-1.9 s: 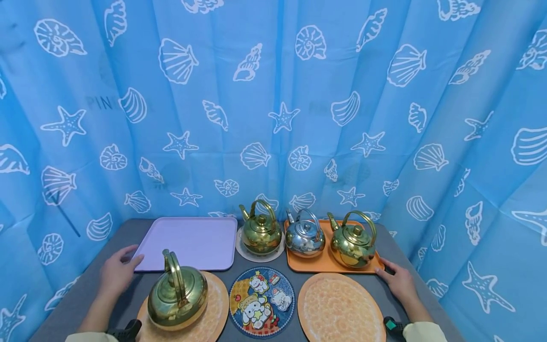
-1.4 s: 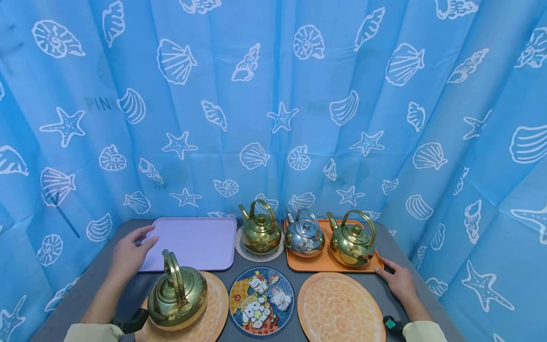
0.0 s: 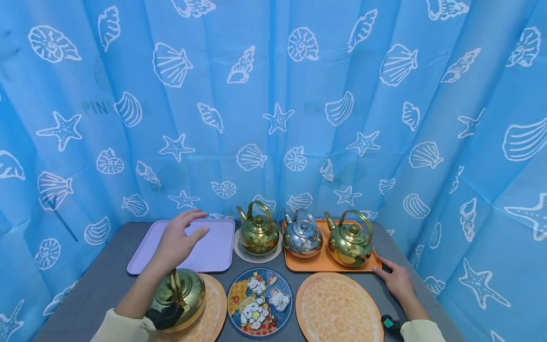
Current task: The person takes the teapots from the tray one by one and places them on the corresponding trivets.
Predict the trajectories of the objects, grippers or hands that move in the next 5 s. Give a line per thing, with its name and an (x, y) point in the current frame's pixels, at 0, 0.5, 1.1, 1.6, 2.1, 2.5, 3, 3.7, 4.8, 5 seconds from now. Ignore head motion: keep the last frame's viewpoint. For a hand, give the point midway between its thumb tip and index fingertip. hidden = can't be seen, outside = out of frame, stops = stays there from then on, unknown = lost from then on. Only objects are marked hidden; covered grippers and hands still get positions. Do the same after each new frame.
left hand: (214, 221) (233, 224) (249, 237) (264, 244) (277, 253) (286, 257) (292, 259) stops

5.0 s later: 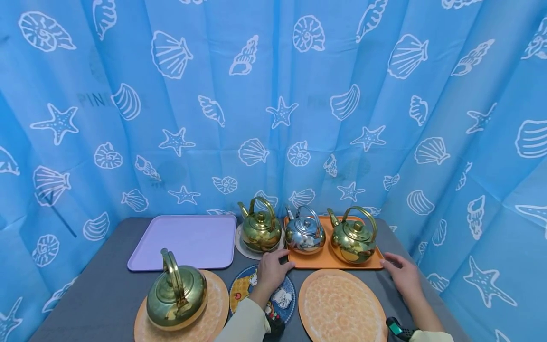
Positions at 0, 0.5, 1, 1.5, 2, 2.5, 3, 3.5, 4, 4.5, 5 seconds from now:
gold teapot: (353, 241) (353, 241) (353, 241) (353, 241) (353, 241) (353, 242) (354, 243) (357, 246) (360, 254) (363, 261) (361, 267)
right hand: (390, 257) (391, 237) (387, 222) (377, 219) (374, 220) (374, 220) (376, 220) (382, 223) (386, 228) (391, 235) (390, 240)

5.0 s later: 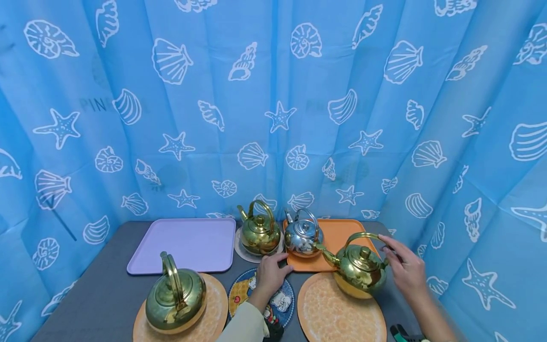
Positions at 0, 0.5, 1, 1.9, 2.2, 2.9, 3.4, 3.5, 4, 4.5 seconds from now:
gold teapot: (360, 270) (353, 276) (346, 282) (346, 285) stops
right hand: (388, 243) (381, 245) (371, 248) (371, 253) (373, 255) (379, 244) (379, 246) (379, 247) (382, 254) (385, 260)

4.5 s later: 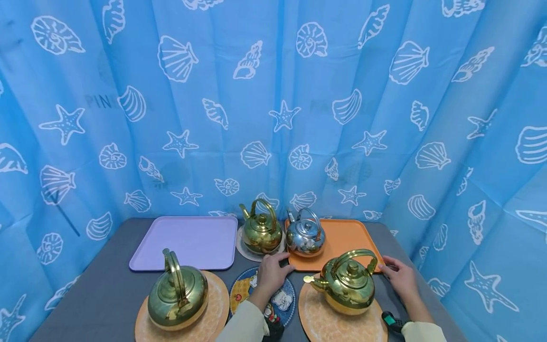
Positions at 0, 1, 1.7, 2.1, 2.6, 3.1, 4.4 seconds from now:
left hand: (298, 260) (304, 248) (318, 228) (320, 222) (325, 223) (322, 226) (319, 226)

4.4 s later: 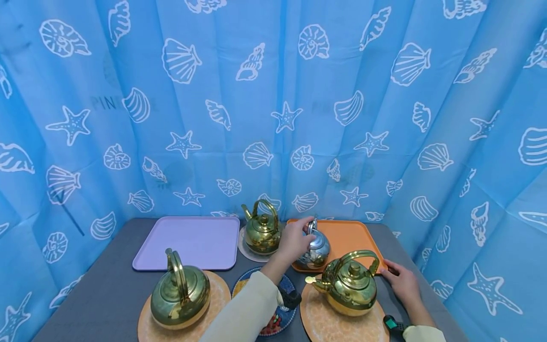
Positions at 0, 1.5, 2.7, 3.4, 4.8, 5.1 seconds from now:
silver teapot: (311, 246) (307, 240) (294, 257) (281, 271) (263, 278) (262, 279)
left hand: (321, 226) (317, 226) (303, 245) (288, 254) (264, 255) (264, 256)

